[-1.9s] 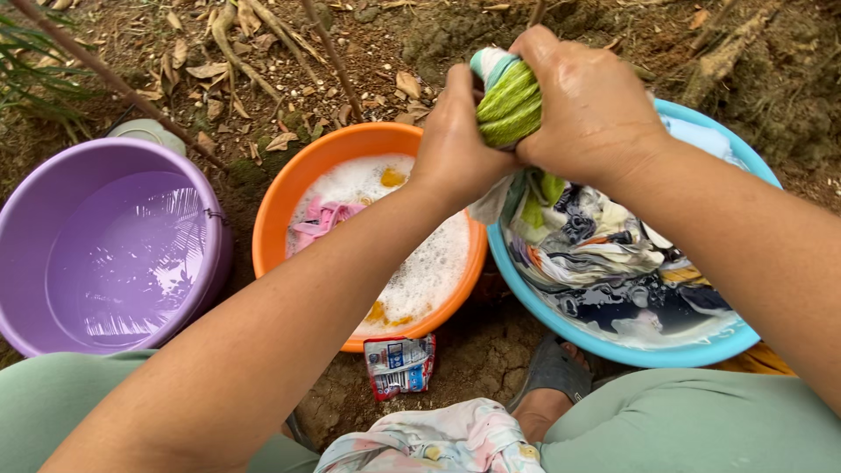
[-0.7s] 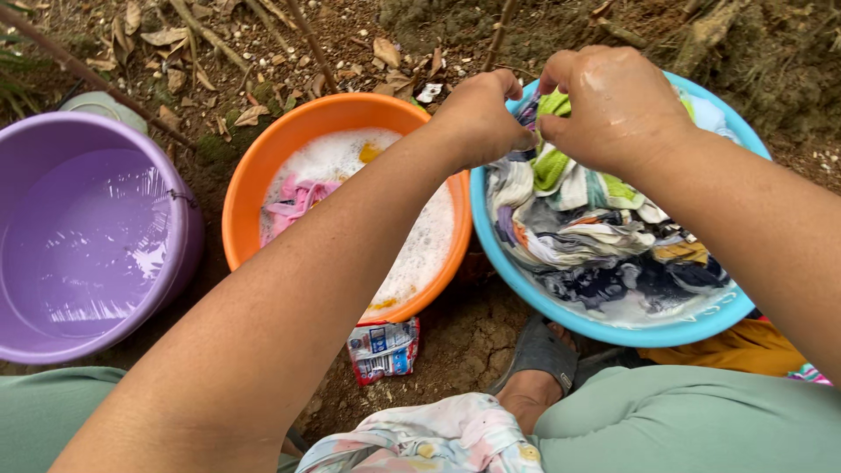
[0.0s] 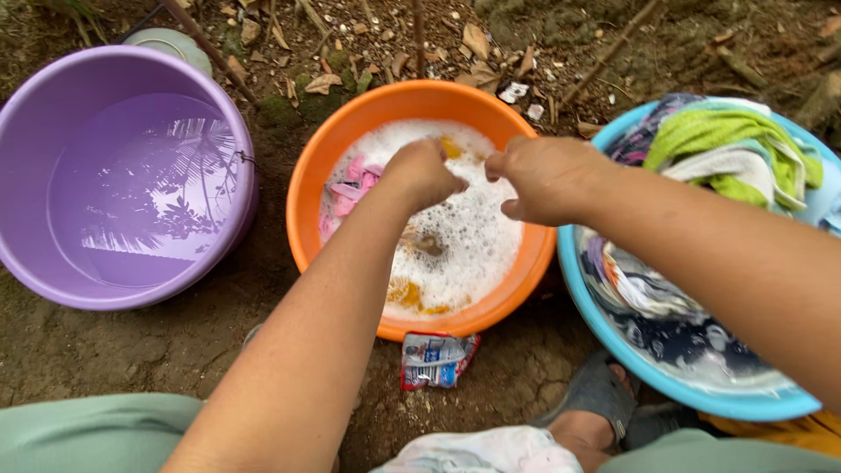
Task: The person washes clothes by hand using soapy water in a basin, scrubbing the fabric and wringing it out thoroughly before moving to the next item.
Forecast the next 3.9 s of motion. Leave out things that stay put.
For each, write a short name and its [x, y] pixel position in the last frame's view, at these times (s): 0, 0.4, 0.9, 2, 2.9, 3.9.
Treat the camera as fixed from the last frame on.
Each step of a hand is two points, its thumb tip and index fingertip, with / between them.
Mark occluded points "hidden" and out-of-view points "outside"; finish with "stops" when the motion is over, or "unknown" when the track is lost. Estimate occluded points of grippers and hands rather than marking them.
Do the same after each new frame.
mustard yellow patterned garment: [413, 292] [413, 292] [418, 256] [427, 81] [440, 203] [412, 194]
left hand: [466, 190]/[445, 159] [429, 226]/[406, 195] [413, 283]/[402, 254] [408, 15]/outside [420, 275]/[428, 260] [411, 175]/[426, 182]
right hand: [512, 215]/[497, 180] [464, 208]/[453, 192] [461, 254]/[444, 233] [506, 73]/[489, 35] [466, 244]/[453, 224] [409, 214]/[410, 205]

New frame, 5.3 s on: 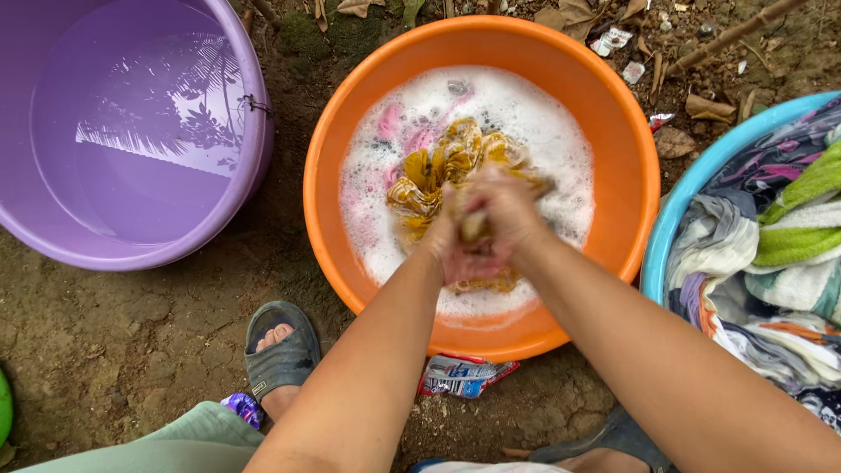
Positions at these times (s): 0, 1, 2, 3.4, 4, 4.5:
mustard yellow patterned garment: [457, 194] [454, 208] [465, 158] [496, 150] [473, 258] [492, 208]
left hand: [450, 188]/[486, 217] [430, 246]/[430, 216] outside [443, 112]/[439, 121] [467, 80]/[512, 108] [515, 74]/[476, 87]
right hand: [466, 203]/[474, 194] [484, 249]/[469, 212] [567, 78]/[569, 83] [628, 41]/[642, 31] [491, 101]/[502, 124] [559, 64]/[574, 90]

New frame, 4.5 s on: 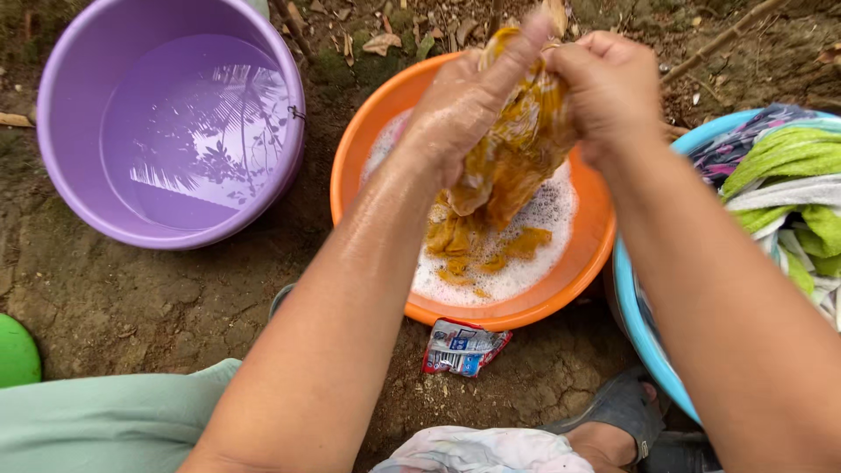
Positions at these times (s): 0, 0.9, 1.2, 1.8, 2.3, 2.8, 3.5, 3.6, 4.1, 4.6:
mustard yellow patterned garment: [506, 158] [472, 151] [446, 137] [474, 208] [479, 155] [486, 198] [468, 169] [474, 201] [509, 149] [496, 140]
left hand: [526, 44]/[496, 73] outside outside [520, 172]/[514, 147] [483, 16]/[470, 39] [527, 146]/[520, 114] [509, 84]/[493, 16] [549, 144]/[547, 56] outside unknown
right hand: [553, 54]/[563, 69] [527, 145]/[528, 138] [606, 81]/[602, 72] [529, 156]/[550, 139] [602, 113]/[585, 93] [545, 129]/[556, 97] [609, 60]/[623, 39] [539, 91]/[544, 55] [478, 210]/[472, 159] [561, 98]/[592, 43]

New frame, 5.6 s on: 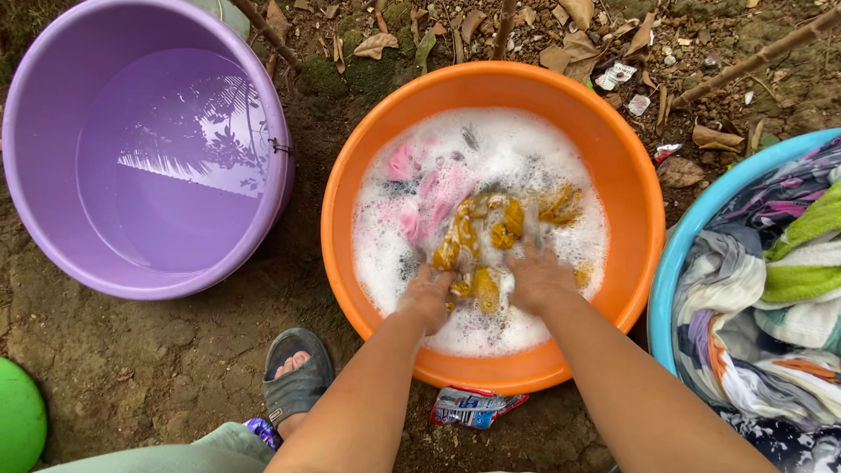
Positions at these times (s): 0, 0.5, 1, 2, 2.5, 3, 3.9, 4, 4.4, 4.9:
mustard yellow patterned garment: [489, 243] [517, 212] [550, 140] [480, 255] [498, 216] [547, 176] [478, 241] [481, 248] [525, 211] [602, 172]
left hand: [445, 306]/[451, 274] [519, 131]/[521, 163] outside/[444, 22] [449, 271]/[453, 243] [520, 199]/[530, 132] [578, 185]/[571, 56] [465, 319]/[467, 266] [481, 303]/[480, 250] [537, 212]/[538, 168] [737, 108]/[683, 55]
right hand: [513, 298]/[502, 253] [467, 263]/[495, 176] [490, 241]/[498, 219] [506, 264]/[486, 211] [537, 144]/[535, 112] [620, 110]/outside [515, 288]/[515, 283] [509, 280]/[504, 267] [544, 228]/[522, 189] [560, 202]/[572, 150]

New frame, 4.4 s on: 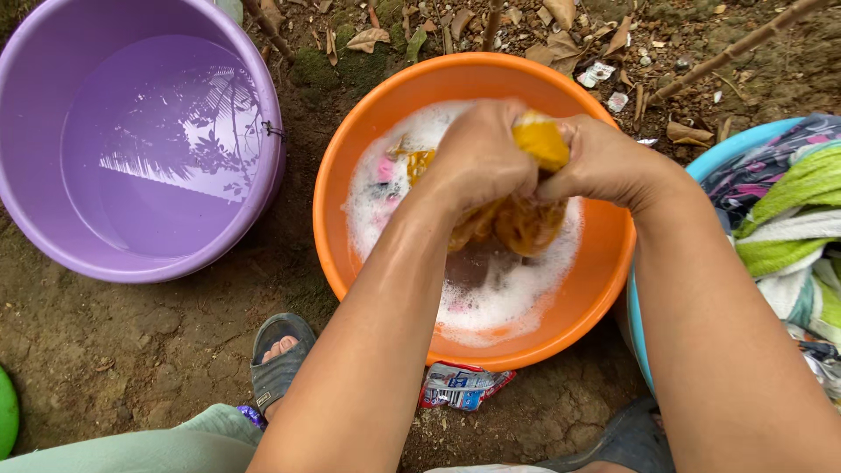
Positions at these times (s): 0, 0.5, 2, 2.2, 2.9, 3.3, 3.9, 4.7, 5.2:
mustard yellow patterned garment: [519, 191] [591, 147] [607, 185] [536, 226] [537, 286] [507, 285] [597, 294] [612, 419] [552, 301]
left hand: [531, 188]/[532, 148] [705, 59]/[660, 17] [665, 139]/[668, 95] [637, 16]/[569, 71] [557, 121]/[661, 32] [615, 197]/[616, 131] [632, 113]/outside [559, 259]/[610, 238] [491, 190]/[505, 169]
right hand: [537, 207]/[516, 172] [550, 187]/[562, 138] [639, 148]/[552, 77] [532, 269]/[500, 142] [545, 278]/[494, 210] [481, 247]/[488, 205] [593, 269]/[571, 197] [547, 359]/[539, 308] [500, 267]/[522, 205]

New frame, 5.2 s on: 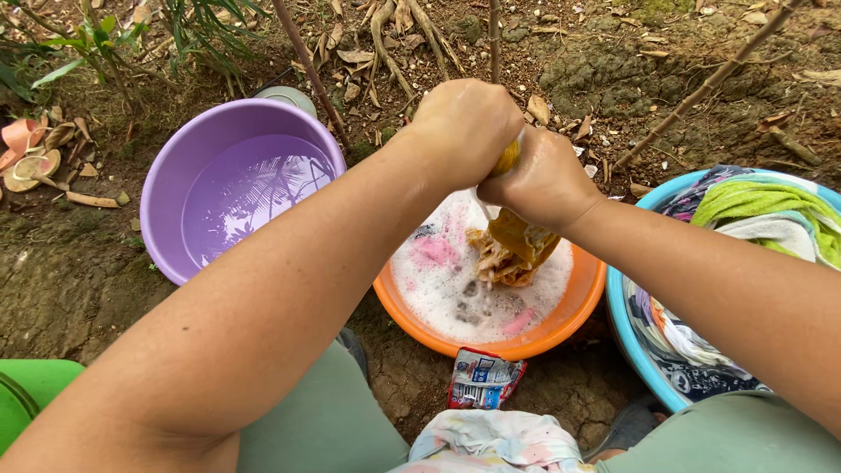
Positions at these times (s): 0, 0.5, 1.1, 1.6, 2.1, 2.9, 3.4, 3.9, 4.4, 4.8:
mustard yellow patterned garment: [515, 217] [542, 155] [535, 135] [510, 136] [492, 114] [545, 137] [513, 116] [496, 110] [518, 135] [530, 138]
left hand: [478, 154]/[484, 144] [513, 68]/[566, 97] [585, 65]/[594, 44] [538, 55]/[519, 39] [486, 19]/[466, 46] [587, 15]/[611, 28] [555, 39]/[539, 38] [524, 38]/[507, 48] [506, 23]/[579, 49] [581, 74]/[590, 74]
right hand: [484, 191]/[495, 165] [533, 40]/[531, 29] [565, 71]/[463, 110] [471, 177]/[472, 131] [467, 134]/[500, 105] [519, 80]/[500, 44] [487, 159]/[475, 124] [472, 146]/[501, 110] [496, 45]/[565, 32] [513, 85]/[499, 67]

